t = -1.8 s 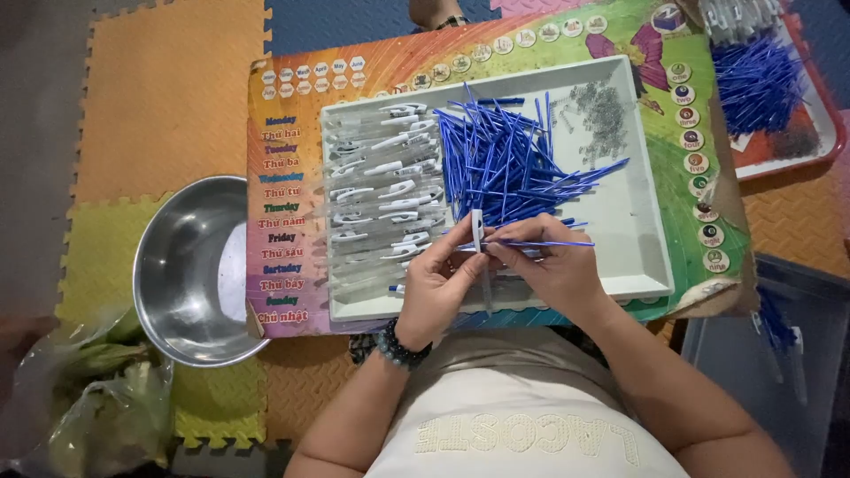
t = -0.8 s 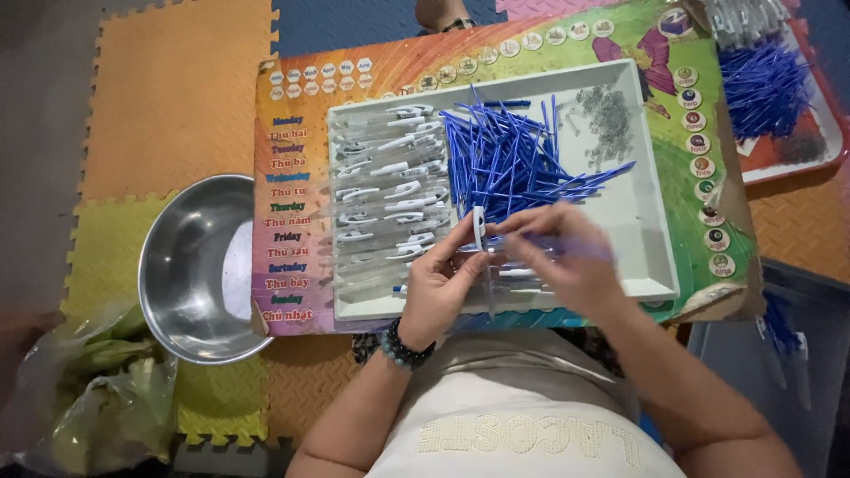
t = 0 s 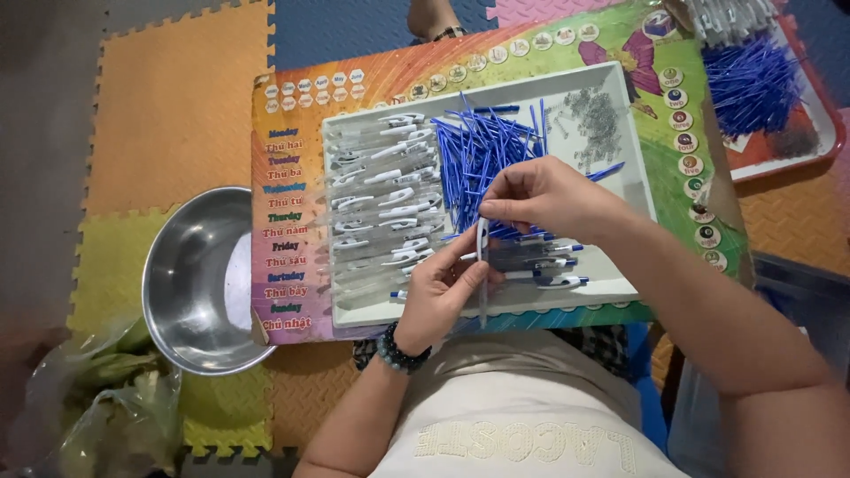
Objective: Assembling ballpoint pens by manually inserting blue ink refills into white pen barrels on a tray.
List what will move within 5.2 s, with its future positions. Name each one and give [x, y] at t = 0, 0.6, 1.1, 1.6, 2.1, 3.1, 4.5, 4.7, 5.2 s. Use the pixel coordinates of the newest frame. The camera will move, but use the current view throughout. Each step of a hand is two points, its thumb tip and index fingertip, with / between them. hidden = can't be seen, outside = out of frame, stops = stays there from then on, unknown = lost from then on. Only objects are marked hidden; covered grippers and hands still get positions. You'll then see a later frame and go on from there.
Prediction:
clear pen barrel with white clip: [482, 270] [484, 271] [481, 268] [481, 269] [481, 272] [444, 259] [431, 214] [411, 207] [402, 210]
dark blue pen plunger: hidden hidden [499, 199] [498, 204] [564, 144] [595, 141] stops
left hand: [484, 267]/[480, 222] [486, 271]/[484, 226] [482, 264]/[482, 222] [483, 264]/[485, 221] [486, 267]/[483, 220] [460, 227]/[474, 222] [446, 212]/[446, 207] [422, 203]/[422, 197] [413, 206]/[412, 207]
right hand: [483, 211]/[485, 211] [485, 211]/[483, 207] [507, 195]/[487, 158] [503, 203]/[493, 181] [569, 124]/[574, 90] [490, 205]/[479, 204] [486, 203]/[470, 229] [486, 217]/[477, 218] [487, 230]/[464, 215]

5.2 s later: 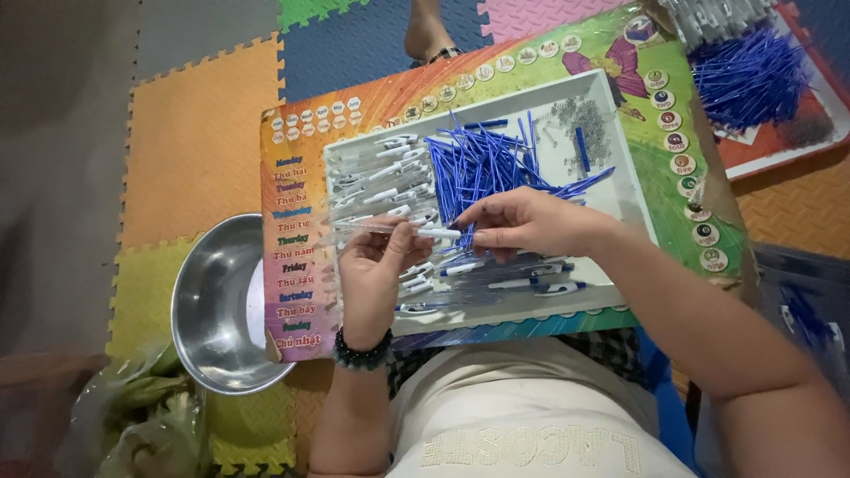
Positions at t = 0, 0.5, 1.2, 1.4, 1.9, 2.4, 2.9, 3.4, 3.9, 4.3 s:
clear pen barrel with white clip: [396, 228] [390, 228] [273, 225] [254, 218] [606, 223] [694, 217] [710, 202] [686, 184] [436, 156] [366, 159]
blue ink refill: hidden [465, 233] [478, 198] hidden hidden hidden hidden hidden hidden hidden
left hand: [406, 224]/[406, 225] [396, 220]/[398, 236] [269, 223]/[263, 212] [253, 220]/[255, 212] [522, 250]/[514, 200] [471, 283]/[477, 271] [471, 285]/[474, 273] [467, 285]/[473, 269] [463, 288]/[464, 280] [463, 289]/[466, 276]
right hand: [479, 242]/[458, 229] [481, 236]/[460, 228] [490, 211]/[477, 197] [495, 196]/[484, 183] [615, 236]/[618, 209] [761, 184]/[736, 190] [744, 181]/[735, 187] [723, 176]/[717, 184] [449, 146]/[460, 126] [392, 157]/[396, 133]

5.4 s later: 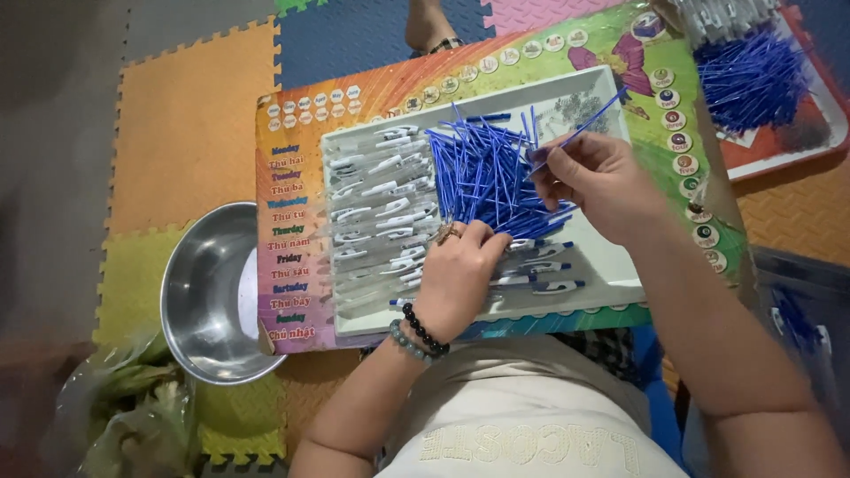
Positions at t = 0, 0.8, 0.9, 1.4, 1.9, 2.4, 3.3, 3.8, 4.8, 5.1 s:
clear pen barrel with white clip: hidden [467, 253] [469, 255] [472, 255] [472, 252] [466, 253] [484, 284] [475, 302] [479, 291] [463, 288]
blue ink refill: [582, 129] [524, 212] [523, 215] [530, 219] [518, 241] [509, 199] hidden hidden [492, 212] [502, 203]
dark blue pen plunger: hidden hidden hidden hidden hidden hidden [499, 214] [520, 176] hidden hidden
left hand: [497, 247]/[503, 242] [466, 249]/[467, 219] [467, 252]/[467, 220] [471, 253]/[469, 221] [471, 252]/[460, 221] [465, 251]/[461, 219] [483, 280]/[490, 247] [478, 300]/[480, 243] [482, 277]/[492, 233] [469, 265]/[484, 243]
right hand: [552, 155]/[540, 158] [478, 241]/[484, 224] [479, 245]/[486, 227] [476, 243]/[486, 230] [470, 234]/[479, 238] [488, 219]/[499, 158] [509, 194]/[500, 194] [541, 147]/[529, 148] [496, 204]/[490, 212] [508, 183]/[504, 192]

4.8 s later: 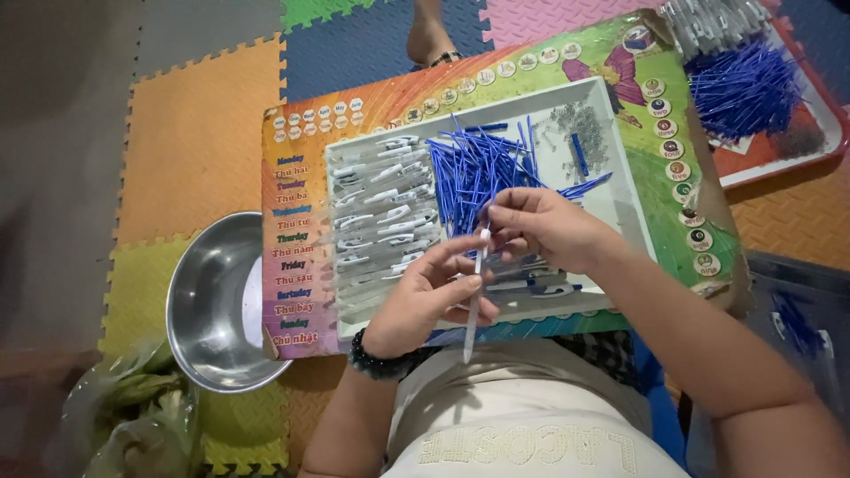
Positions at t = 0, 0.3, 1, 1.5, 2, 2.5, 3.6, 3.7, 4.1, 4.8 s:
clear pen barrel with white clip: [475, 295] [460, 292] [428, 285] [349, 170] hidden hidden hidden hidden hidden hidden
clear pen barrel with white clip: hidden hidden hidden hidden hidden [502, 261] [463, 254] stops
blue ink refill: [487, 218] [497, 210] [516, 183] [624, 117] [632, 114] [606, 126] [519, 237] [520, 239] [516, 244] [520, 238]
left hand: [478, 280]/[488, 238] [465, 269]/[480, 247] [441, 253]/[453, 244] [356, 172]/[343, 187] [464, 266]/[469, 261] [458, 276]/[455, 265] [442, 228]/[446, 206] stops
right hand: [491, 210]/[486, 218] [503, 189]/[500, 198] [506, 205]/[507, 186] [598, 129]/[612, 119] [606, 120]/[610, 117] [559, 148]/[568, 143] [464, 246]/[472, 236] [464, 245]/[472, 238] [461, 248]/[468, 238] [465, 242]/[476, 238]

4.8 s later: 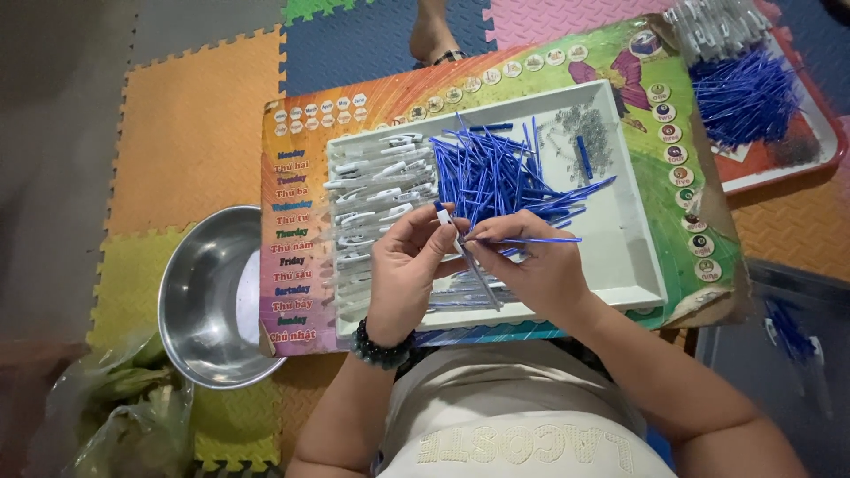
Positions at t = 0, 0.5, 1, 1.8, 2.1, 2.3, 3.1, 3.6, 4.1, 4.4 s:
clear pen barrel with white clip: [469, 258] [468, 262] [471, 259] [467, 253] [466, 258] [449, 251] [467, 296] [455, 303] [437, 314] [420, 318]
blue ink refill: [526, 240] [528, 241] [531, 239] [520, 260] [505, 275] [506, 202] hidden hidden hidden [464, 267]
dark blue pen plunger: [438, 207] [442, 207] [439, 203] [438, 207] [439, 202] [422, 200] [486, 239] [514, 190] hidden hidden
left hand: [451, 226]/[451, 205] [451, 228]/[452, 205] [444, 223]/[452, 199] [451, 227]/[450, 204] [449, 221]/[450, 204] [428, 219]/[433, 201] [477, 263]/[478, 252] [464, 266]/[467, 243] [455, 259]/[463, 252] [454, 268]/[459, 257]
right hand: [471, 244]/[482, 240] [471, 247]/[484, 240] [474, 244]/[486, 235] [458, 245]/[464, 244] [456, 254]/[457, 252] [482, 232]/[496, 191] [485, 230]/[482, 239] [530, 178]/[522, 173] [475, 256]/[451, 256] [475, 253]/[463, 261]

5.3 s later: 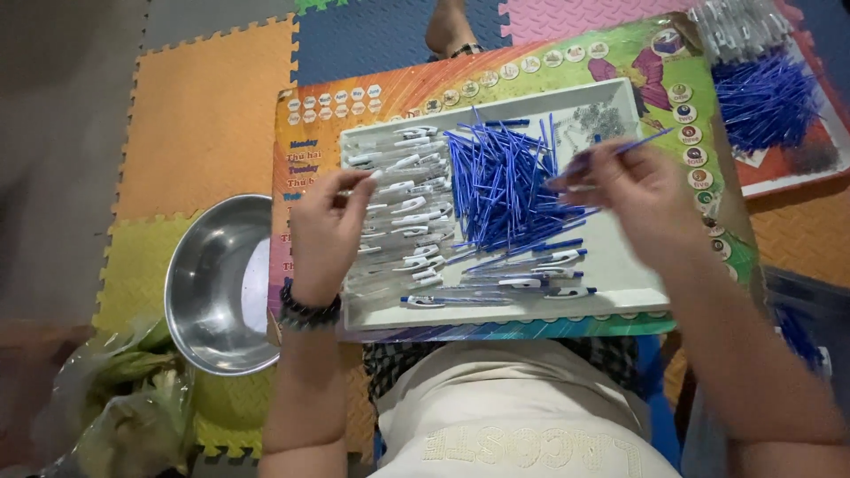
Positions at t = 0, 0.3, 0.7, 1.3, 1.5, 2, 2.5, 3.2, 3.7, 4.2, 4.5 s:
clear pen barrel with white clip: [361, 182] [378, 185] [378, 185] hidden hidden hidden hidden hidden hidden hidden hidden
clear pen barrel with white clip: hidden hidden hidden hidden hidden hidden [528, 271] [482, 265] stops
blue ink refill: [611, 155] [657, 102] hidden hidden hidden [593, 187] [630, 184] [583, 234] [550, 253] [540, 266] [519, 292]
dark blue pen plunger: [600, 152] [600, 152] [600, 152] [588, 150] [554, 158] hidden hidden hidden hidden hidden hidden
left hand: [373, 182]/[374, 179] [406, 189]/[400, 178] [411, 193]/[409, 183] [417, 213]/[415, 197] [474, 282]/[481, 282] [502, 291]/[501, 286] [551, 288]/[543, 294] [474, 249]/[481, 217] [478, 258]/[480, 218] [479, 257]/[473, 219] [472, 249]/[469, 216]
right hand: [595, 153]/[579, 166] [639, 100]/[629, 111] [641, 125]/[629, 118] [595, 154]/[610, 159] [549, 177]/[556, 170] [589, 171]/[566, 193] [598, 186]/[603, 168] [525, 241]/[536, 232] [492, 258]/[504, 243] [485, 247]/[490, 245] [477, 262]/[478, 261]

